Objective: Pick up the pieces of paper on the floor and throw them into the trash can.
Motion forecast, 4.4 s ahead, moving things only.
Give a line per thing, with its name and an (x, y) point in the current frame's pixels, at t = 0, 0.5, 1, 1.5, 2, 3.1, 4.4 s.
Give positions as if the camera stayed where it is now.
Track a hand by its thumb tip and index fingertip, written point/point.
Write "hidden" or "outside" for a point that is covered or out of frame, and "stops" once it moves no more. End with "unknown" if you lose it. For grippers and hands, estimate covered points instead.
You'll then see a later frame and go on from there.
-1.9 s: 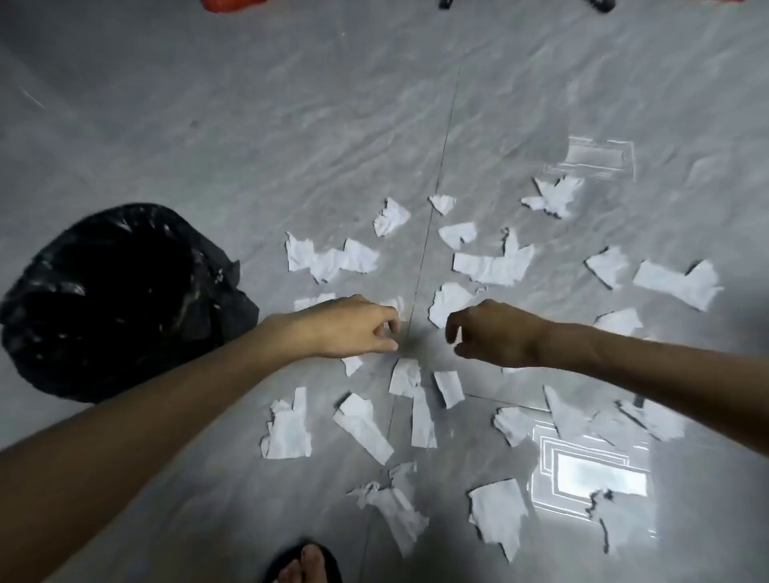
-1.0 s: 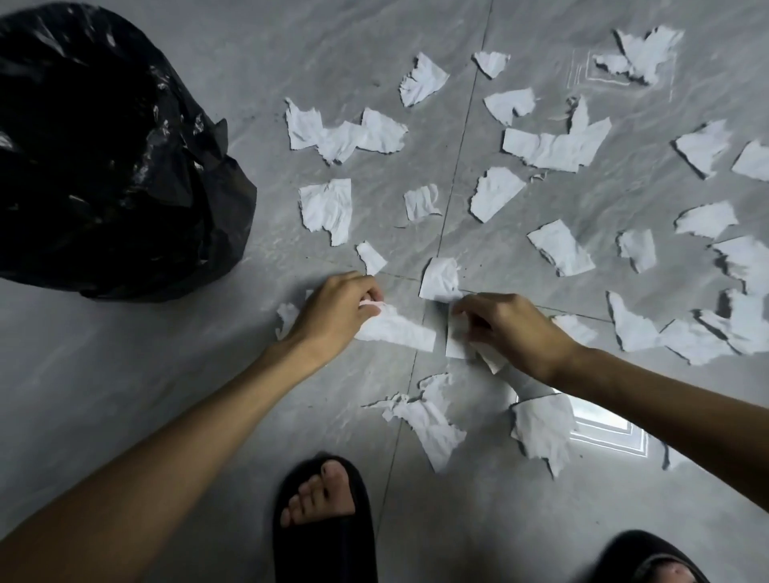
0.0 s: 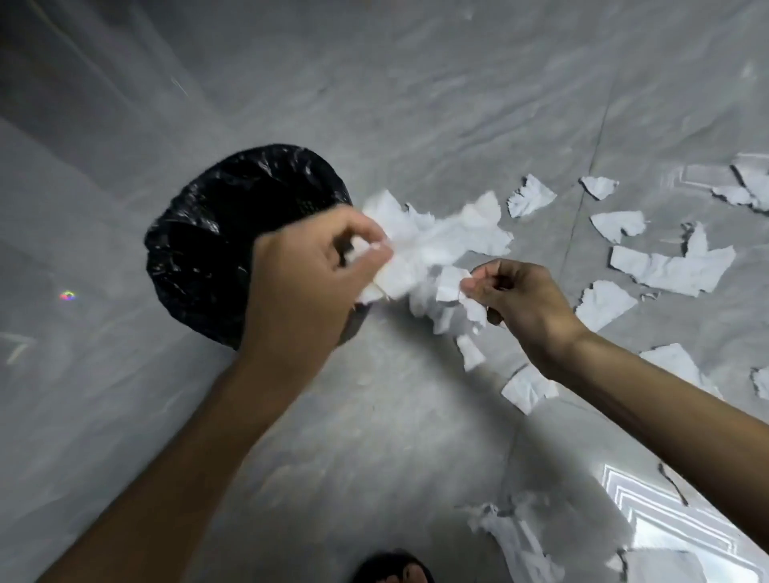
white paper strip: (451, 234) (276, 280) hidden hidden hidden hidden hidden
small white paper rectangle: (473, 310) (277, 221) hidden hidden hidden hidden hidden
narrow white paper strip: (451, 285) (276, 200) hidden hidden hidden hidden hidden
squarish white paper scrap: (527, 387) (527, 387) (527, 387) (527, 387) (505, 380) (397, 209) hidden
tiny white paper scrap: (470, 352) (470, 352) (470, 352) (472, 359) (442, 363) hidden hidden
ragged white paper scrap: (517, 541) (517, 541) (517, 541) (520, 542) (521, 459) (521, 459) (524, 471)
wrinkled white paper scrap: (433, 307) (433, 307) (433, 307) (433, 307) (433, 307) (274, 217) hidden
left hand: (374, 238)/(366, 242) (246, 263)/(236, 247) (392, 287)/(393, 267) (470, 376)/(473, 350) (442, 364)/(436, 364) (263, 225)/(254, 229) (489, 316)/(490, 287)
right hand: (460, 281)/(463, 283) (291, 197)/(283, 187) (491, 337)/(474, 340) (531, 504)/(530, 504) (531, 387)/(521, 373) (398, 219)/(400, 214) (529, 452)/(521, 451)

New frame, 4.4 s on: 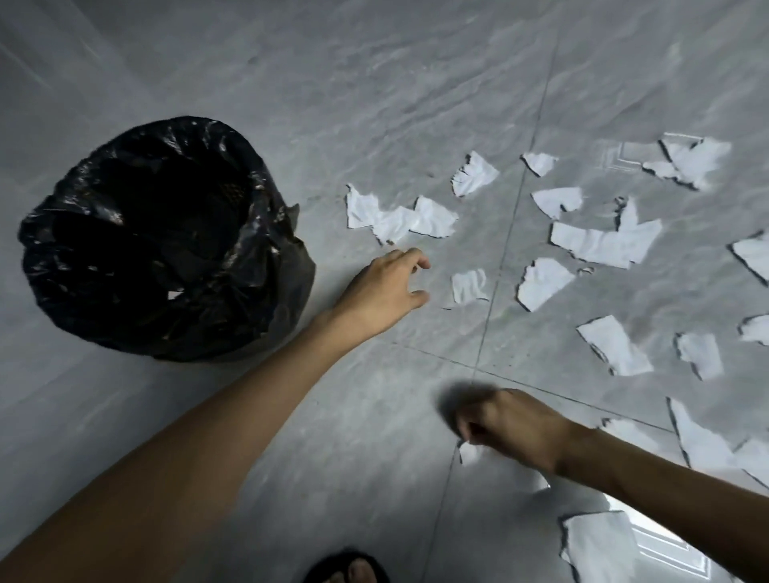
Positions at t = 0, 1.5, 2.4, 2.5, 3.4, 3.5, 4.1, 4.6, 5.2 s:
ragged white paper scrap: (471, 452) (422, 210) hidden hidden hidden hidden hidden hidden hidden
zigzag white paper scrap: (398, 218) (320, 141) hidden hidden hidden hidden hidden hidden hidden
small creased paper scrap: (469, 286) (282, 163) hidden hidden hidden hidden hidden hidden hidden
frayed white paper scrap: (473, 174) (473, 174) (473, 174) (473, 174) (473, 174) (482, 170) (490, 174) (259, 81) hidden
heart-shaped paper scrap: (556, 201) (556, 201) (556, 201) (556, 201) (550, 198) (548, 200) (554, 220) (362, 144) hidden
oval white paper scrap: (544, 282) (544, 282) (544, 282) (544, 282) (559, 196) (560, 198) (569, 208) (377, 117) hidden
left hand: (432, 297)/(432, 267) (309, 137)/(308, 141) (247, 175)/(255, 137) (313, 179)/(321, 145) (447, 190)/(443, 187) (474, 188)/(469, 182) (494, 184)/(488, 185) (238, 115)/(245, 117) (145, 238)/(138, 197)
right hand: (475, 432)/(467, 433) (439, 210)/(438, 214) (368, 183)/(357, 171) (411, 224)/(403, 199) (564, 204)/(569, 190) (562, 201)/(564, 194) (574, 214)/(575, 223) (386, 153)/(377, 143) (230, 180)/(218, 159)

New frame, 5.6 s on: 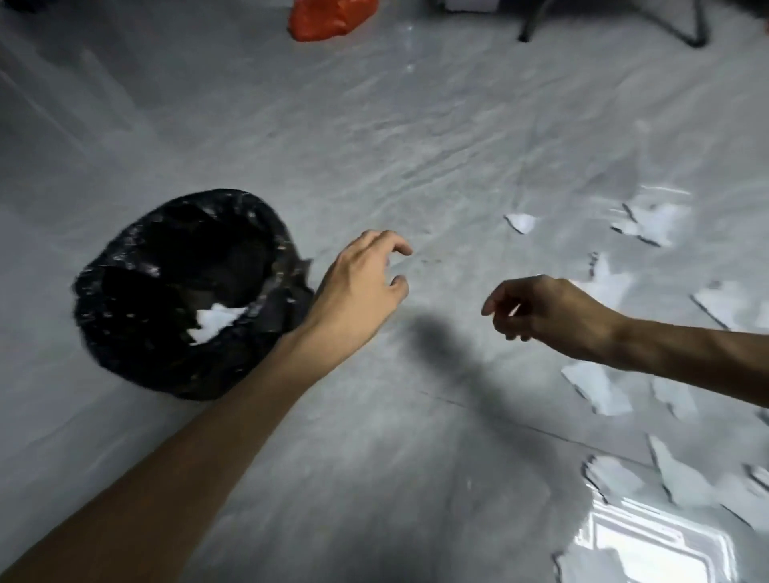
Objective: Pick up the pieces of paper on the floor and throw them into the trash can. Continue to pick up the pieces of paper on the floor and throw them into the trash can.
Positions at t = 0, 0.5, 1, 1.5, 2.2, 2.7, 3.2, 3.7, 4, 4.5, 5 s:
oblong white paper scrap: (596, 387) (594, 392) (603, 400) (634, 409) (326, 223) hidden hidden hidden hidden hidden hidden
small creased paper scrap: (674, 397) (674, 397) (674, 397) (538, 347) (302, 259) hidden hidden hidden hidden hidden hidden
torn white paper scrap: (745, 500) (745, 500) (745, 500) (745, 500) (745, 500) (745, 500) (745, 500) (745, 500) (745, 500) (763, 513) (689, 469)
pointed white paper scrap: (680, 476) (680, 476) (680, 476) (680, 476) (680, 476) (680, 476) (680, 476) (680, 476) (683, 491) (749, 530) (706, 459)
crumpled white paper scrap: (612, 477) (593, 473) hidden hidden hidden hidden hidden hidden hidden hidden hidden
broad white paper scrap: (590, 566) (590, 566) outside (693, 510) (405, 295) (206, 251) hidden hidden hidden hidden hidden
left hand: (408, 281)/(417, 258) (600, 402)/(620, 374) (628, 410)/(624, 399) (651, 397)/(652, 399) (307, 231)/(301, 231) (146, 286)/(146, 263) (423, 294)/(433, 284) (714, 480)/(716, 446) (691, 495)/(680, 478) (762, 538)/(746, 519) (716, 473)/(717, 458)
right hand: (521, 332)/(498, 331) (628, 492)/(614, 479) (610, 575)/(591, 569) (717, 517)/(731, 523) (406, 287)/(410, 288) (233, 253)/(218, 234) (500, 293)/(486, 290) outside outside/(757, 551) outside outside

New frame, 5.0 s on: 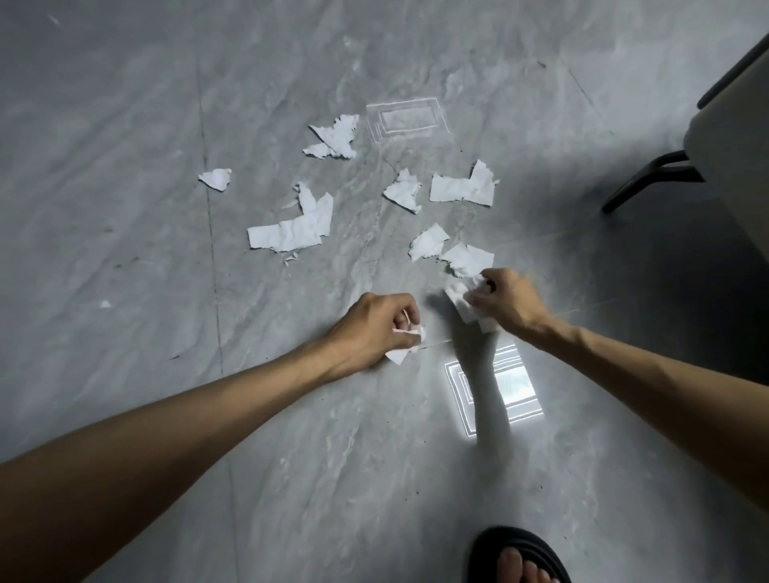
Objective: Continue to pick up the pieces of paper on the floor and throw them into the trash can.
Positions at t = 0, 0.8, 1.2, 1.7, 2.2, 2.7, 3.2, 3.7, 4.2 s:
large L-shaped paper scrap: (293, 227) (293, 227) (293, 227) (293, 227) (293, 227) (293, 227) (309, 219) (305, 197) (305, 197)
small white paper scrap: (428, 242) (428, 242) (428, 242) (428, 242) (428, 242) (428, 242) (424, 241) (206, 220) outside
torn white paper scrap: (469, 258) (469, 258) (469, 258) (469, 258) (469, 258) (463, 256) (432, 252) (197, 231) outside
torn white paper scrap: (466, 298) (11, 275) outside hidden hidden hidden hidden hidden hidden
torn white paper scrap: (406, 345) outside outside hidden hidden hidden hidden hidden hidden
pointed white paper scrap: (410, 332) outside outside hidden hidden hidden hidden hidden hidden
ragged white paper scrap: (479, 308) outside outside hidden hidden hidden hidden hidden hidden
left hand: (414, 340)/(412, 328) outside outside outside (293, 277)/(308, 272) (322, 260)/(326, 241) (287, 242)/(277, 242) (0, 177)/(37, 172) outside
right hand: (469, 294)/(484, 303) outside/(22, 286) outside outside (452, 297)/(453, 280) (462, 263)/(467, 246) (428, 238)/(429, 246) (186, 206)/(178, 208) outside

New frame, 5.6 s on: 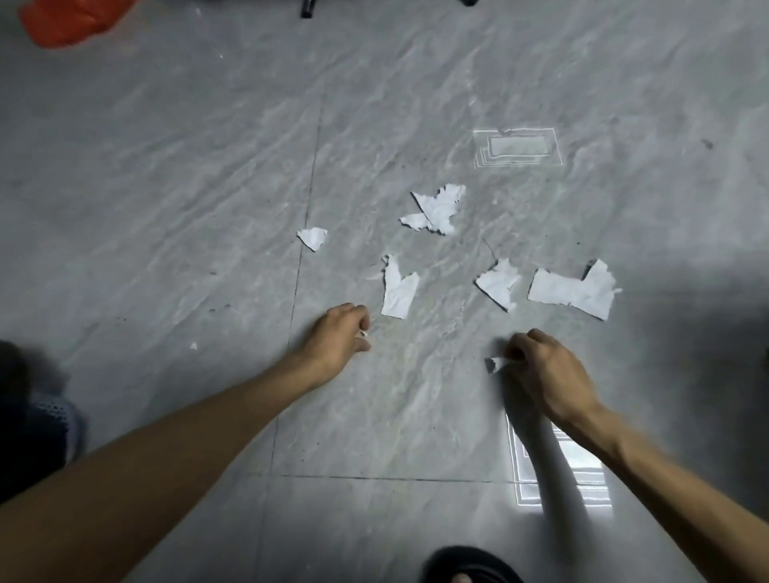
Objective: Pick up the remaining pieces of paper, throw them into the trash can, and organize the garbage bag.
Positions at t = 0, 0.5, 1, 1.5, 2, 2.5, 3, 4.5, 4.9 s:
trash can with black bag: (30, 421) (30, 421) (30, 421) (30, 421) (30, 421) (30, 421) (6, 377) (249, 231) (249, 231)
small triangular paper scrap: (312, 238) (312, 238) (324, 238) (308, 239) outside hidden hidden hidden hidden
large L-shaped paper scrap: (399, 290) (406, 285) (327, 250) (305, 248) outside hidden hidden hidden hidden
triangular white paper scrap: (497, 282) (489, 282) (427, 281) (369, 289) (18, 304) hidden hidden hidden hidden
wide L-shaped paper scrap: (574, 290) (574, 290) (574, 290) (574, 290) hidden hidden hidden (565, 283) (605, 273)
left hand: (366, 348)/(360, 336) (404, 316)/(401, 310) (332, 249)/(318, 225) (306, 241)/(304, 234) outside outside outside (446, 249)/(446, 236) (446, 211)/(446, 213)
right hand: (512, 368)/(512, 361) (499, 295)/(492, 294) (431, 289)/(430, 288) (357, 278)/(365, 283) outside outside outside (563, 301)/(561, 286) (617, 256)/(615, 253)

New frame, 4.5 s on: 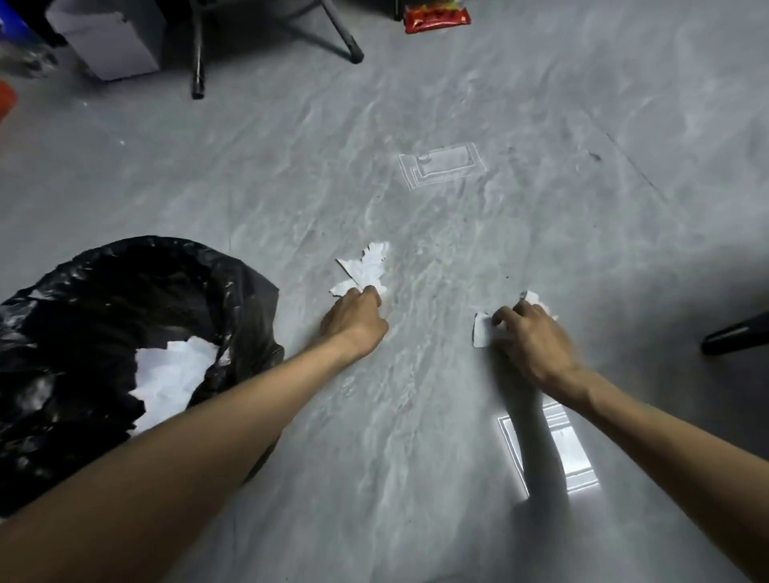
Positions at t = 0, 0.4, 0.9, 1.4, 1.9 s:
jagged white paper scrap: (363, 269) (377, 262) (402, 263) (127, 286) hidden
wide L-shaped paper scrap: (505, 322) (537, 309) (485, 324) (144, 214) hidden
left hand: (379, 320)/(377, 304) (372, 276)/(374, 276) (392, 251)/(391, 250) (61, 282)/(64, 271) (49, 343)/(72, 317)
right hand: (506, 343)/(501, 327) (542, 293)/(540, 290) (488, 326)/(501, 331) (159, 227)/(166, 238) (127, 325)/(123, 297)

